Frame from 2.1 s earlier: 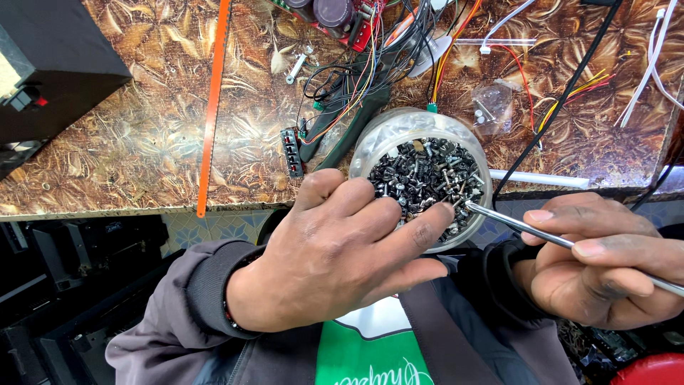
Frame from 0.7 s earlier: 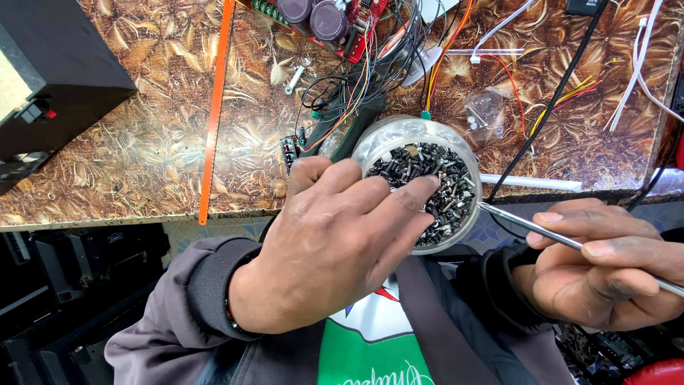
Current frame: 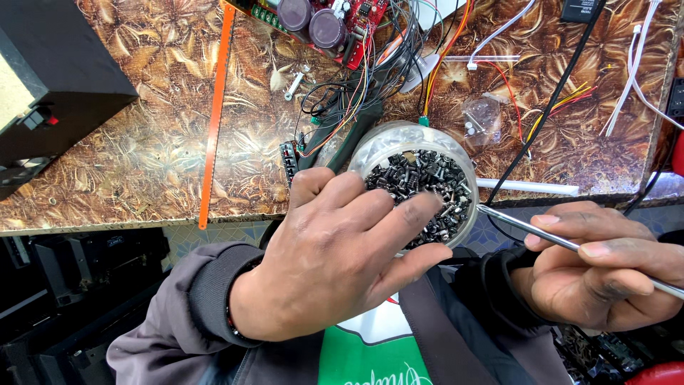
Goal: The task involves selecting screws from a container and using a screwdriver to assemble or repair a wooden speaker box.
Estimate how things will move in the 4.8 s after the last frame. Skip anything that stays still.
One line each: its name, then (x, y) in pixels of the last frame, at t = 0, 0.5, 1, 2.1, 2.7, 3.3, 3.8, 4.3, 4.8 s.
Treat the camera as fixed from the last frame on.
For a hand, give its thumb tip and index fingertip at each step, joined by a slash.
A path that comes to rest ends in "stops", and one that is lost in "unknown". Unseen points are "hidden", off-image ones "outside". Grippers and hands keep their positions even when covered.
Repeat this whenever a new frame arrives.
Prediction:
screwdriver with grey and yellow handle: (586, 251) (589, 248) (589, 249) (586, 247) (582, 243) (580, 243) (567, 238) (562, 237) (546, 236)
left hand: (452, 254)/(441, 195) (463, 262)/(451, 184) (459, 272)/(444, 211) (437, 241)/(416, 164) (435, 236)/(407, 163) (426, 258)/(393, 177) (445, 272)/(430, 192) (411, 261)/(390, 193) (430, 272)/(420, 202)
right hand: (631, 283)/(586, 244) (635, 283)/(590, 243) (631, 289)/(584, 239) (630, 288)/(580, 237) (626, 281)/(585, 235) (624, 280)/(588, 237) (609, 276)/(576, 234) (609, 281)/(570, 234) (575, 269)/(533, 231)

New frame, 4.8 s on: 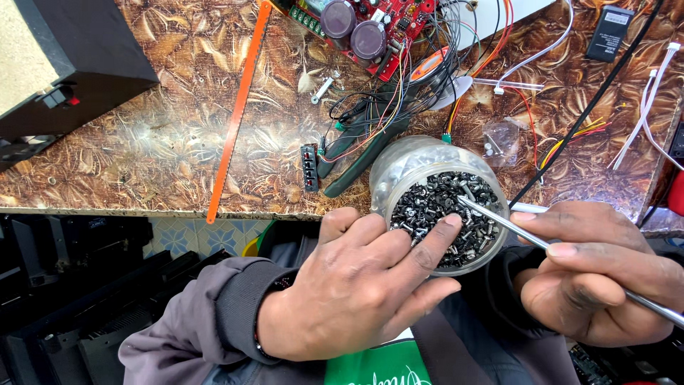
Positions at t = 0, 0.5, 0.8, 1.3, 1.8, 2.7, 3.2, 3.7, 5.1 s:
screwdriver with grey and yellow handle: (577, 262) (574, 261) (579, 266) (573, 269) (572, 291) (604, 294) (598, 286) (572, 252) (559, 243)
left hand: (457, 287)/(455, 218) (433, 269)/(429, 207) (436, 275)/(435, 219) (412, 267)/(413, 232) (442, 240)/(455, 219) (456, 252)/(468, 217) (395, 223)/(417, 187) (413, 238)/(424, 207) (400, 258)/(405, 225)
right hand: (611, 298)/(559, 255) (608, 298)/(558, 256) (623, 316)/(572, 264) (612, 313)/(561, 266) (647, 357)/(587, 292) (675, 354)/(621, 298) (667, 343)/(612, 286) (619, 294)/(568, 247) (615, 287)/(575, 247)

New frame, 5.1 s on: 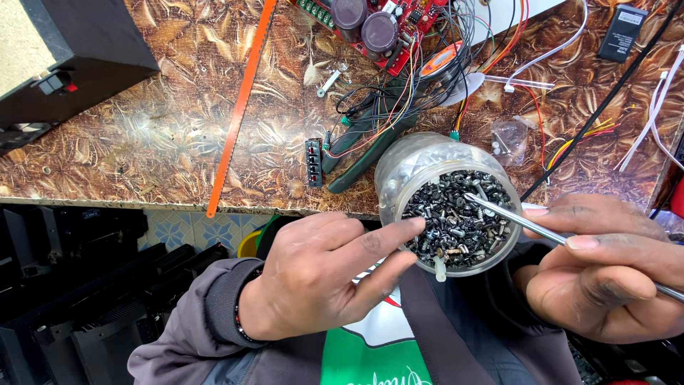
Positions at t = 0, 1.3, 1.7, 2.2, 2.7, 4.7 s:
screwdriver with grey and yellow handle: (577, 247) (568, 242) (569, 241) (570, 244) (587, 265) outside
left hand: (410, 259)/(417, 224) (438, 330)/(429, 248) (436, 313)/(408, 225) (447, 342)/(445, 246) (430, 323)/(406, 224) (379, 264)/(371, 187)
right hand: (640, 294)/(592, 250) (639, 294)/(577, 246) (640, 292)/(579, 245) (648, 299)/(582, 247) (649, 314)/(602, 270) outside/(623, 295)

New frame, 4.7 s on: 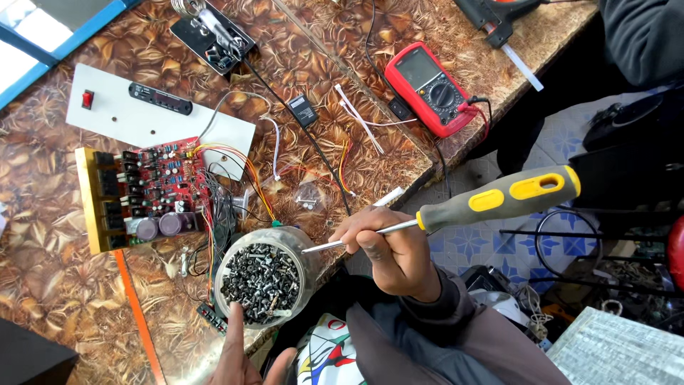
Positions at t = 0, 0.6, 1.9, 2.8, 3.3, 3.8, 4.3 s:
screwdriver with grey and yellow handle: (449, 214) (449, 215) (361, 229) stops
left hand: (290, 346)/(230, 305) (269, 304)/(230, 259) (259, 322)/(229, 286) (263, 349)/(250, 313) (262, 353)/(231, 316) (265, 356)/(242, 314) (231, 335)/(217, 299)
right hand: (364, 234)/(347, 240) (371, 232)/(352, 238) (376, 223)/(376, 222) stops

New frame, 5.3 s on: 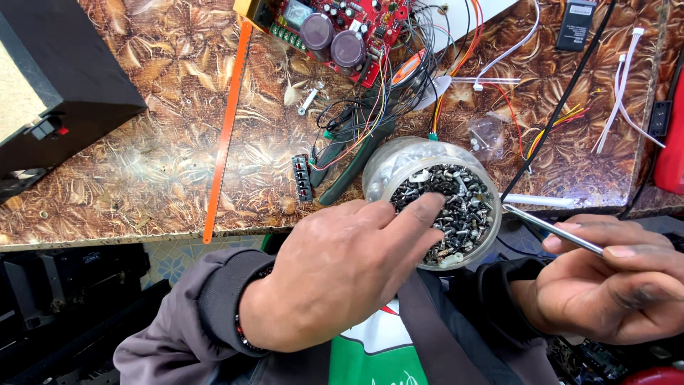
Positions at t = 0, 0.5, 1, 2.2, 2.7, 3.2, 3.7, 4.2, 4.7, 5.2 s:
screwdriver with grey and yellow handle: (601, 251) (594, 250) (585, 239) (594, 256) (621, 233) (597, 327) (527, 327) (518, 334) (449, 320) (411, 335)
small dark screw: hidden hidden hidden (425, 213) (370, 210) (383, 236) (407, 260) (403, 256) (369, 234) (344, 247)
left hand: (440, 242)/(436, 201) (430, 236)/(431, 204) (436, 227)/(429, 196) (411, 199)/(413, 215) (355, 198)/(375, 206) (373, 233)/(388, 234) (398, 257)/(417, 258) (394, 261)/(411, 255) (368, 244)/(389, 233) (330, 235)/(357, 263)
right hand: (659, 283)/(617, 257) (649, 288)/(596, 249) (627, 263)/(580, 232) (670, 305)/(614, 259) (611, 234)/(573, 224) (606, 353)/(572, 304) (544, 367)/(519, 321) (516, 355)/(502, 324) (444, 328)/(425, 308) (388, 327)/(379, 312)

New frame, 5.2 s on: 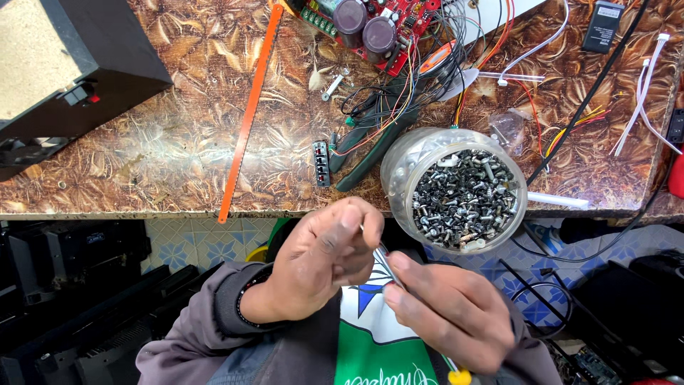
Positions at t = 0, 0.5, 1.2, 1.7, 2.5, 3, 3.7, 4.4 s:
screwdriver with grey and yellow handle: (422, 315) (299, 265) (187, 241) (184, 213) (173, 203) (181, 201) stops
small dark screw: (361, 227) (154, 201) (88, 147) (94, 87) (83, 89) (100, 83) stops
left hand: (349, 214)/(372, 244) (115, 184)/(153, 206) (40, 183)/(91, 185) (13, 85)/(50, 73) (39, 79)/(51, 75) (42, 80)/(48, 91) (41, 79)/(46, 85) (39, 80)/(44, 86)
right hand: (399, 307)/(391, 292) (323, 338)/(325, 269) (188, 282)/(205, 241) (187, 258)/(210, 217) (177, 244)/(195, 203) (201, 234)/(184, 217) stops

